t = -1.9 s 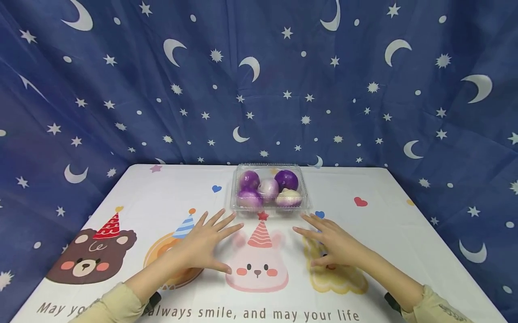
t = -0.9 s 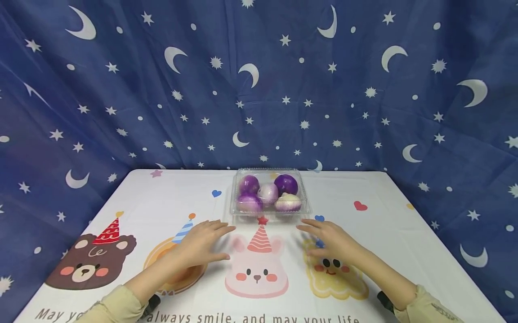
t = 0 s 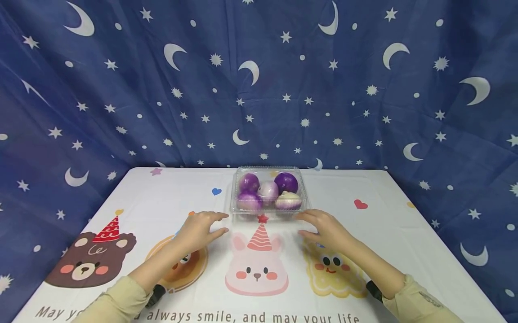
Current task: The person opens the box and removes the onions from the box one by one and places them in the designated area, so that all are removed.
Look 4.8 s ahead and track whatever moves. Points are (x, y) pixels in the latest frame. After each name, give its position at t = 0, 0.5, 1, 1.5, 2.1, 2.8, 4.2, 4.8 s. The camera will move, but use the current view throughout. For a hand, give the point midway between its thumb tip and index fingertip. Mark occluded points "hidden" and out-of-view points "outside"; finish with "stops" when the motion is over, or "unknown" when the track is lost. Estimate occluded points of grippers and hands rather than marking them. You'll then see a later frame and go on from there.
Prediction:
left hand: (227, 223) (221, 217) (223, 208) (228, 207) (230, 207) (231, 208) (233, 211) (238, 211)
right hand: (295, 225) (286, 217) (275, 211) (257, 207) (243, 203) (232, 209) (234, 207) (236, 204)

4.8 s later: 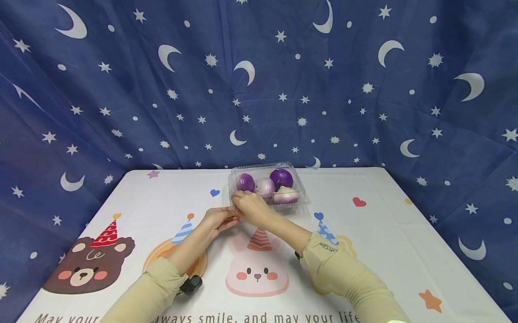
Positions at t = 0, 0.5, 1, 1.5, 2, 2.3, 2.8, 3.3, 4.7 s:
left hand: (237, 211) (234, 212) (233, 212) (233, 212) (232, 212) (232, 211) (231, 210) (234, 212) (268, 210)
right hand: (235, 205) (234, 208) (241, 201) (257, 204) (285, 201) (299, 200) (310, 203) stops

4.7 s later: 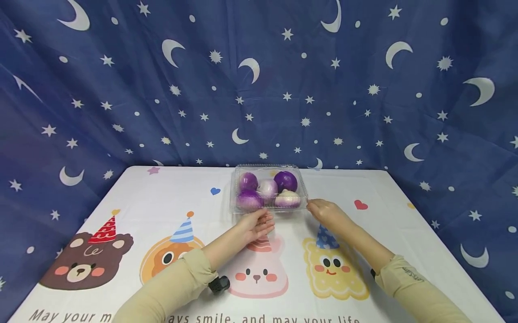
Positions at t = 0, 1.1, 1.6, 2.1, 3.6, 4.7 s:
left hand: (268, 211) (295, 207) (294, 207) (294, 205) (275, 219) (225, 197)
right hand: (308, 208) (307, 206) (308, 203) (305, 177) (309, 147) (307, 144)

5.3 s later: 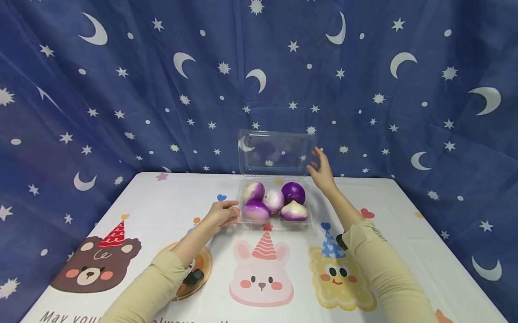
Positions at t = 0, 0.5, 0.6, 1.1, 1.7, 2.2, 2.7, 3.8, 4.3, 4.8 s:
clear plastic clamshell box: (275, 193) (276, 197) (276, 198) (277, 202) (279, 207) (280, 210) stops
left hand: (237, 208) (238, 213) (239, 214) (238, 219) (239, 223) (241, 227) stops
right hand: (311, 156) (311, 160) (311, 162) (312, 167) (314, 174) (315, 178) (314, 181) (311, 186) (312, 184) (302, 190)

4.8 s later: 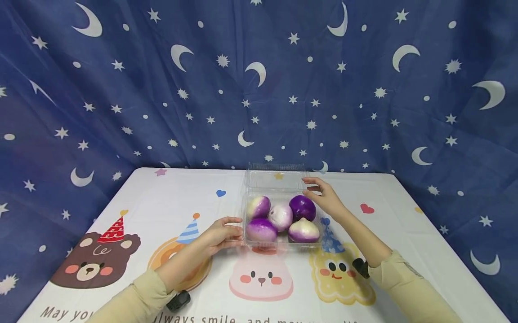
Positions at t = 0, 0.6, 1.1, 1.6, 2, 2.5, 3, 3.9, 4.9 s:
dark purple onion: (302, 208) (302, 208) (302, 208) (302, 208) (302, 209) (302, 208) (304, 205) (309, 196) (324, 187)
right hand: (302, 185) (301, 197) (303, 202) (303, 206) (303, 207) (303, 208) (304, 205) (308, 195) (325, 186)

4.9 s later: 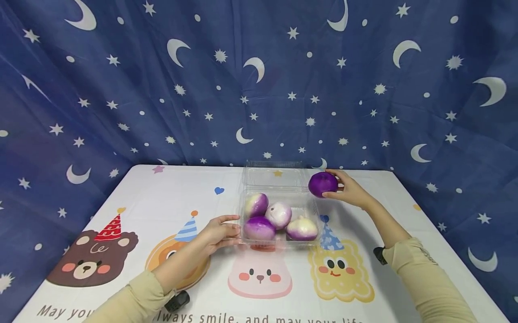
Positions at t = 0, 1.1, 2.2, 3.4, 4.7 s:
dark purple onion: (323, 185) (328, 187) (326, 193) stops
right hand: (323, 183) (328, 186) (326, 191) (328, 189) (312, 195)

